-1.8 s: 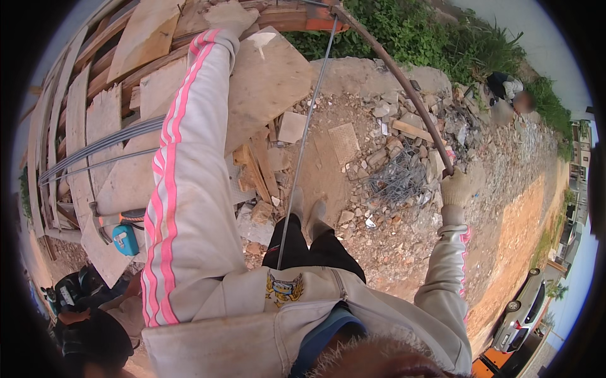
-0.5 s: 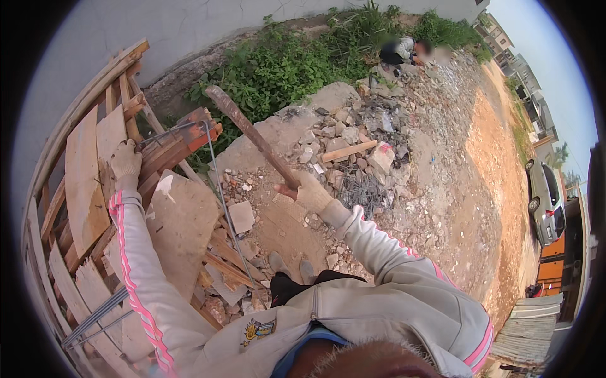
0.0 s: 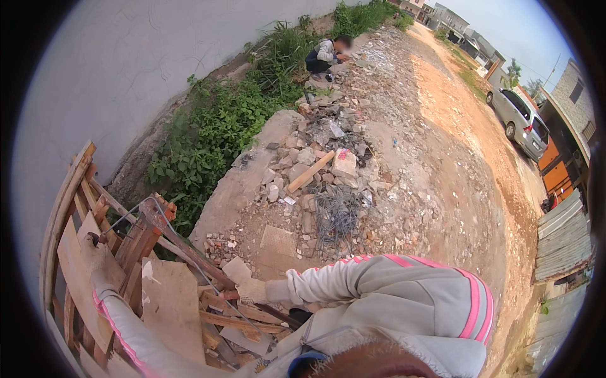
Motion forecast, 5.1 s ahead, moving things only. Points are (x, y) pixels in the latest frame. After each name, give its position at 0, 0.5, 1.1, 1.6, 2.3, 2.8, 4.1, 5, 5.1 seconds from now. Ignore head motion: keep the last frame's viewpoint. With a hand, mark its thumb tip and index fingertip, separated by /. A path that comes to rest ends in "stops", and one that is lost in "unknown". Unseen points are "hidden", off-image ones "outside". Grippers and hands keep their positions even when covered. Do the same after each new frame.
rusty rebar bending lever: (212, 271) (181, 223) (216, 151) (188, 146) (185, 158) (188, 156) (167, 173) (177, 173) (178, 173)
bent grey steel rod: (174, 232) (111, 199) (153, 196) (156, 202) (155, 208) (154, 210) (144, 218) stops
right hand: (221, 296)/(222, 289) (184, 281)/(182, 280) (233, 182)/(240, 183) (210, 153)/(216, 151) (213, 164)/(220, 165) (214, 162)/(221, 162) (195, 174)/(200, 173) (202, 177)/(207, 174) (203, 177)/(207, 174)

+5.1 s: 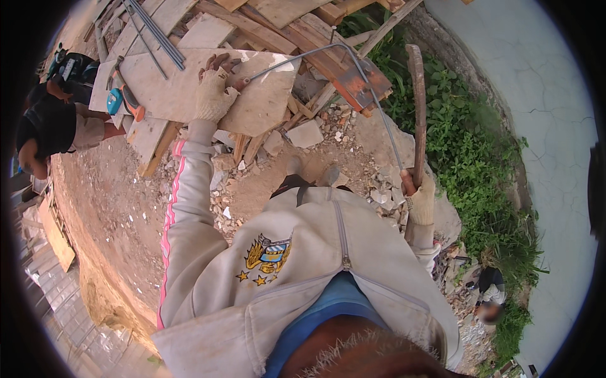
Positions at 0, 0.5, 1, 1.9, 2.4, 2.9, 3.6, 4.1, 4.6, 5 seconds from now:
rusty rebar bending lever: (420, 135) (425, 135) (429, 142) (415, 127) (423, 128) (433, 146) (441, 129) (440, 132) (437, 136) (434, 135)
right hand: (403, 171)/(406, 175) (409, 170)/(411, 174) (426, 177)/(435, 181) (398, 170)/(402, 176) (408, 168)/(413, 173) (433, 179)/(442, 183) (457, 142)/(469, 145) (458, 146)/(462, 142) (496, 172)/(497, 163) (491, 186)/(494, 180)

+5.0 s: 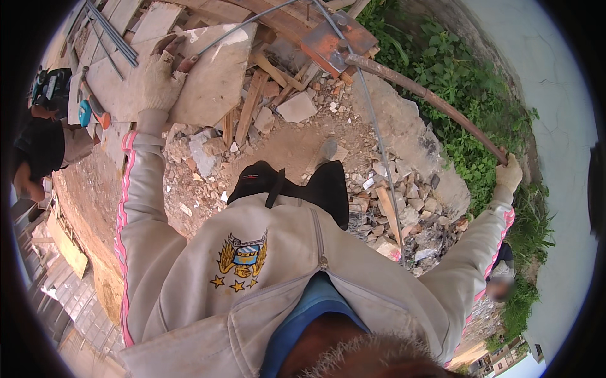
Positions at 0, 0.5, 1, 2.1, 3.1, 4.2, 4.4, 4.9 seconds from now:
rusty rebar bending lever: (437, 102) (444, 139) (410, 176) (374, 182) (352, 188) (337, 186) (359, 173) (327, 195)
bent grey steel rod: (348, 47) (357, 53) (344, 56) (336, 57) (274, 71) (283, 65) (279, 59) (306, 60)
left hand: (193, 57)/(183, 38) (203, 48)/(189, 32) (215, 41)/(207, 22) (221, 49)/(221, 26) (217, 123)/(233, 77) (213, 120)/(225, 86) (211, 123)/(227, 94) (210, 127)/(235, 97)
right hand: (504, 163)/(507, 156) (455, 235)/(460, 230) (389, 267)/(395, 265) (340, 262)/(348, 267) (315, 267)/(323, 269) (297, 267)/(305, 268) (314, 264)/(323, 268) (301, 260)/(300, 258)

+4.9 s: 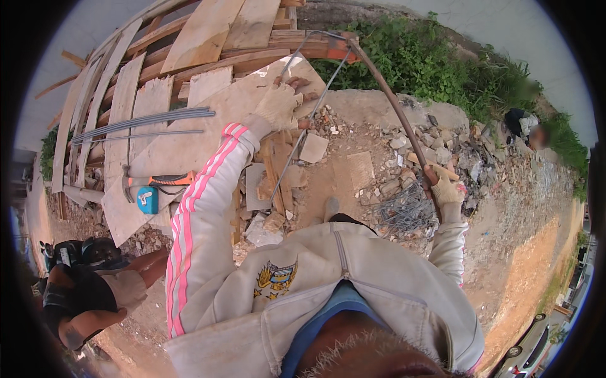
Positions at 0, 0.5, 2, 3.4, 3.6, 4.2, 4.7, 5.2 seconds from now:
rusty rebar bending lever: (401, 115) (393, 115) (394, 108) (353, 100) (377, 97) (417, 80) (407, 59) (401, 39)
bent grey steel rod: (348, 44) (351, 46) (349, 46) (382, 27) (391, 0) outside (287, 3) (290, 13)
left hand: (308, 127)/(314, 96) (302, 128)/(311, 98) (310, 129)/(314, 96) (289, 82)/(286, 84) (295, 61)/(297, 67) (298, 60)/(309, 65) (252, 46)/(254, 45) (275, 55)/(275, 61)
right hand: (427, 166)/(424, 176) (420, 169)/(417, 180) (408, 141)/(410, 148) (336, 129)/(328, 132) (353, 118)/(339, 119) (391, 100)/(387, 108) (399, 83)/(401, 89) (405, 60)/(408, 65)

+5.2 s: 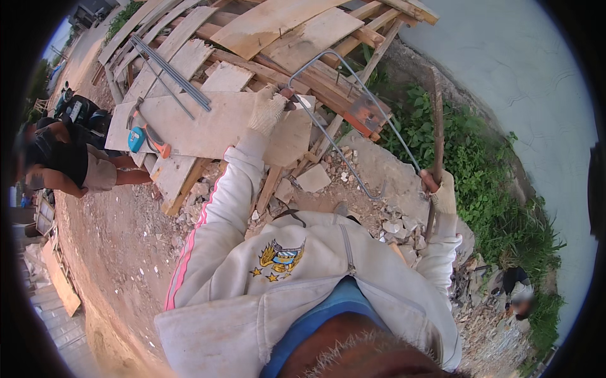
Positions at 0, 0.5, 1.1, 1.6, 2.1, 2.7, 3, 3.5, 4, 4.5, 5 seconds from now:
rusty rebar bending lever: (438, 146) (407, 111) (387, 94) (389, 95) (440, 162) (443, 142) (443, 132) (442, 139) (433, 146) (429, 175) (414, 195)
bent grey steel rod: (333, 52) (316, 54) (308, 43) (316, 46) (334, 72) (339, 76) (338, 76) (336, 76) (336, 79) (344, 78) (346, 73)
left hand: (291, 87)/(291, 92) (275, 75)/(270, 80) (319, 74)/(306, 58) (328, 73)/(310, 47) (317, 71)/(306, 54) (326, 71)/(307, 45) (323, 71)/(307, 45) (324, 71)/(309, 44) (313, 71)/(303, 50) (322, 67)/(311, 41) (330, 68)/(324, 52)
right hand: (422, 172)/(424, 178) (402, 137)/(405, 144) (385, 124)/(387, 130) (389, 125)/(394, 132) (440, 176)/(448, 185) (463, 151)/(461, 147) (462, 137)/(459, 132) (468, 146)/(465, 140) (491, 167)/(491, 157) (466, 229)/(468, 227) (417, 277)/(421, 274)

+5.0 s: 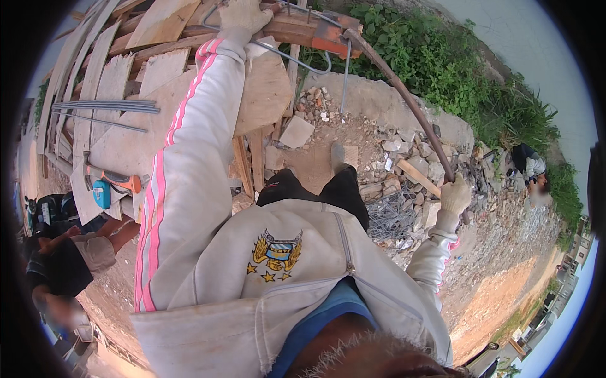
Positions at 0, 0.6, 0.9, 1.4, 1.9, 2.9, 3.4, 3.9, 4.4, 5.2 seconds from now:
rusty rebar bending lever: (411, 102) (411, 126) (407, 135) (403, 132) (393, 121) (321, 72) (338, 74) (372, 77) (385, 30) (394, 21)
bent grey steel rod: (289, 6) (293, 4) (295, 4) (294, 3) (287, 6) (282, 9) (280, 2) outside (271, 29) (272, 23)
left hand: (269, 8)/outside (280, 14)/(271, 1) (275, 12)/(271, 3) (285, 14)/outside (281, 18)/(273, 5) (243, 10)/(250, 2) (257, 6)/outside outside (230, 78)/(225, 73) (310, 95)/(266, 37)
right hand: (451, 181)/(453, 177) (425, 204)/(428, 205) (415, 210)/(420, 212) (410, 216)/(414, 214) (394, 166)/(404, 170) (308, 91)/(308, 104) (315, 91)/(312, 100) (343, 85)/(337, 95) (371, 39)/(374, 51) (378, 39)/(375, 52)

